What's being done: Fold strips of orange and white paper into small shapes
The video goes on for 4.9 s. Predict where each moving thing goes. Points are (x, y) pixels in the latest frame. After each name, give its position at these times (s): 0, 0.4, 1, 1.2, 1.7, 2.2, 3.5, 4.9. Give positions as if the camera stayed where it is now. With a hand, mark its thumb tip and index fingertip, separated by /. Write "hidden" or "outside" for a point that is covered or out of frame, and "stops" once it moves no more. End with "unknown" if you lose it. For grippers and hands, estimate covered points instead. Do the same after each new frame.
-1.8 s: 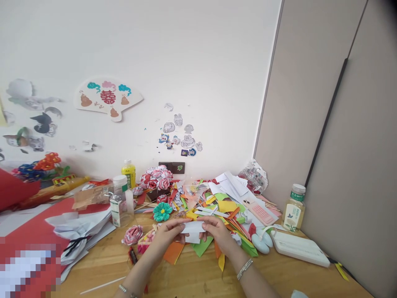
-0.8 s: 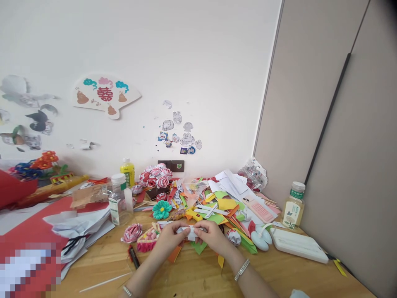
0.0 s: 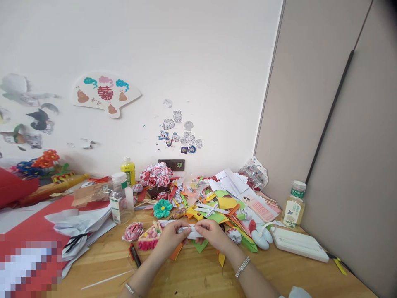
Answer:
left hand: (193, 228)/(191, 231) (193, 226)/(193, 231) (194, 226)/(194, 231) (192, 225)/(192, 231) (192, 226)/(191, 230) (191, 232)/(192, 239) (190, 232)/(188, 241) (190, 232)/(188, 241)

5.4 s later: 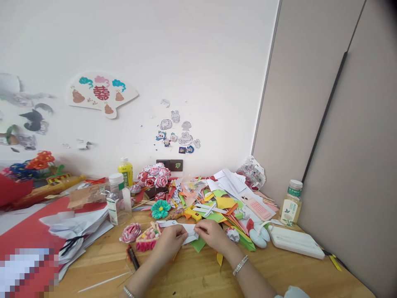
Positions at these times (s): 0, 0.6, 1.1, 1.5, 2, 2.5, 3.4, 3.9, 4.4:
white paper strip: (190, 230) (191, 230) (191, 230) (190, 229) (189, 228) (186, 230) (186, 231) (189, 241) (188, 232)
left hand: (187, 233)/(186, 240) (187, 234)/(186, 242) (187, 233)/(186, 241) (191, 231)/(190, 231) (187, 226)/(186, 226) (188, 223)/(187, 225) (187, 220)/(186, 229) (188, 221)/(186, 229) (191, 226)/(186, 227)
right hand: (196, 230)/(195, 234) (197, 229)/(196, 234) (196, 229)/(196, 234) (194, 229)/(192, 228) (195, 228)/(192, 229) (186, 240)/(189, 247) (185, 244)/(187, 250) (185, 239)/(189, 252) (187, 233)/(192, 247)

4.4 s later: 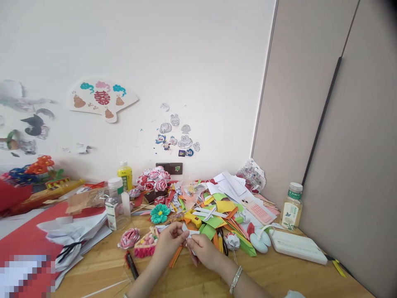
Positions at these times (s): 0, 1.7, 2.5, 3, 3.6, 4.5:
white paper strip: (187, 237) (212, 219) (216, 218) stops
white paper strip: (194, 233) hidden (180, 234) (170, 224) (191, 237) (191, 239)
right hand: (187, 239)/(191, 253) (202, 223)/(199, 222) (196, 226)/(195, 230) (193, 231)/(192, 231) unknown

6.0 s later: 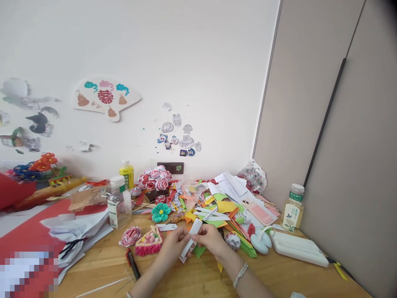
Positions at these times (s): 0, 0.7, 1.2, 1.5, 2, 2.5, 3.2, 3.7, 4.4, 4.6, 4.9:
white paper strip: (192, 236) (193, 233) (195, 232) (193, 233) (192, 234) (192, 234) (193, 235) (188, 249) (190, 245) (189, 243) (188, 243)
left hand: (194, 233)/(190, 239) (195, 236)/(190, 240) (195, 240)/(192, 240) (196, 239)/(192, 244) (197, 240)/(194, 248) (198, 240)/(195, 248) (200, 247)/(195, 250) (192, 230)/(197, 249) (194, 230)/(198, 239) (193, 229)/(198, 239) (196, 231)/(195, 239)
right hand: (192, 236)/(193, 237) (194, 232)/(195, 231) (197, 227)/(200, 231) (194, 232)/(196, 233) (196, 228)/(197, 237) (199, 222)/(199, 236) (200, 222)/(201, 236) unknown

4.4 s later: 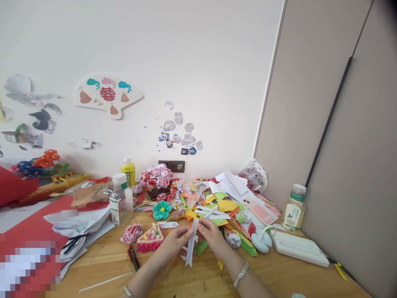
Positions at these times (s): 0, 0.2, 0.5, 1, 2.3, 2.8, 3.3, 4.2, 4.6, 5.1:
left hand: (195, 228)/(198, 237) (193, 227)/(198, 237) (196, 229)/(196, 237) (194, 228)/(192, 231) (195, 227)/(194, 233) (194, 227)/(195, 235) (194, 230)/(195, 235) (191, 233)/(195, 235) (191, 231)/(193, 233) (189, 220)/(193, 233)
right hand: (198, 223)/(194, 228) (198, 223)/(195, 228) (200, 220)/(196, 230) (198, 223)/(195, 232) (195, 228)/(194, 231) (197, 225)/(197, 230) (196, 228)/(198, 231) (195, 228)/(199, 239) (195, 229)/(198, 241) (197, 227)/(194, 231)

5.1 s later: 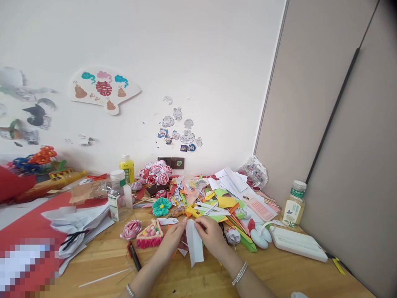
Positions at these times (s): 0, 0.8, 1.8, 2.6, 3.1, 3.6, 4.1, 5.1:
white paper strip: (194, 243) (196, 245) (193, 247) (191, 248) (193, 248) (188, 249) (189, 253) (195, 234)
left hand: (189, 217)/(192, 230) (193, 224)/(194, 232) (193, 223)/(190, 231) (193, 223)/(189, 232) (194, 225)/(188, 235) (193, 225)/(189, 234) (192, 225)/(188, 235) (189, 221)/(185, 225)
right hand: (197, 223)/(193, 227) (197, 223)/(195, 229) (194, 225)/(191, 223) (194, 226)/(194, 229) (194, 228)/(196, 232) (193, 230)/(196, 234) (193, 232)/(195, 237) (198, 218)/(196, 224)

